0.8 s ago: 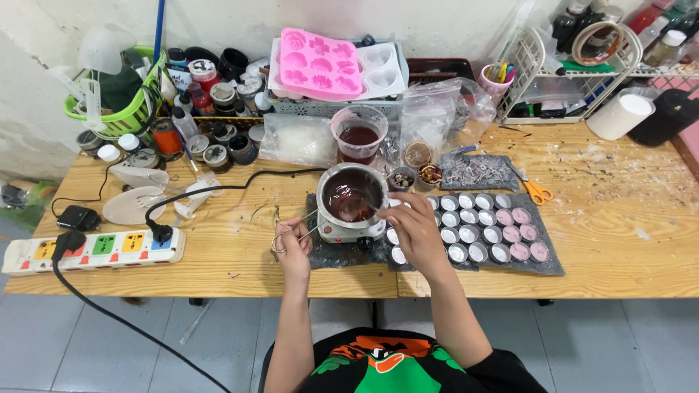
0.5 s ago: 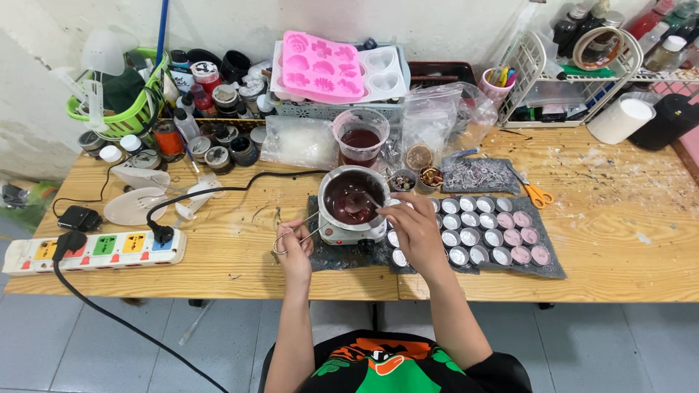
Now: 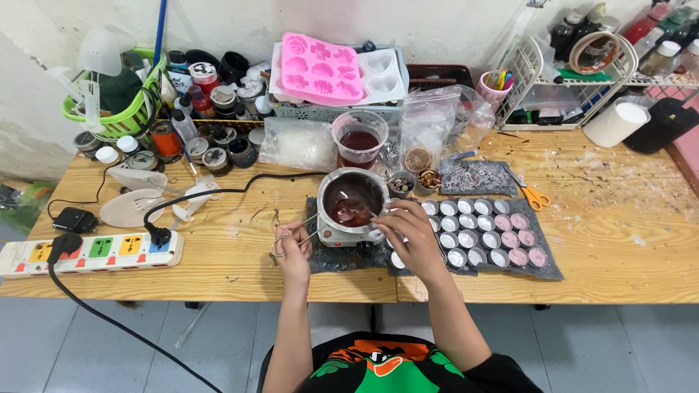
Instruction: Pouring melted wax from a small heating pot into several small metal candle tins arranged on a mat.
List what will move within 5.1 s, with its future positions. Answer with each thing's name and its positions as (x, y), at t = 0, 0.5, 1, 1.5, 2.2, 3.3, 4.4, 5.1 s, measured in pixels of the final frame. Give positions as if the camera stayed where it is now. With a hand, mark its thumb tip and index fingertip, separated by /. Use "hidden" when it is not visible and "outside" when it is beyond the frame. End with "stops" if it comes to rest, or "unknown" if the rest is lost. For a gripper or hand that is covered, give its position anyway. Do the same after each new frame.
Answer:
metal spoon: (368, 214) (369, 204) (379, 197) (366, 205) (364, 202) (372, 197) (372, 194) (360, 205)
right hand: (379, 227)/(376, 220) (386, 220)/(380, 213) (397, 208)/(394, 205) (379, 209)/(376, 203) (380, 210)/(376, 207) (387, 200)/(384, 197) (404, 191)/(398, 192) (377, 206)/(376, 204)

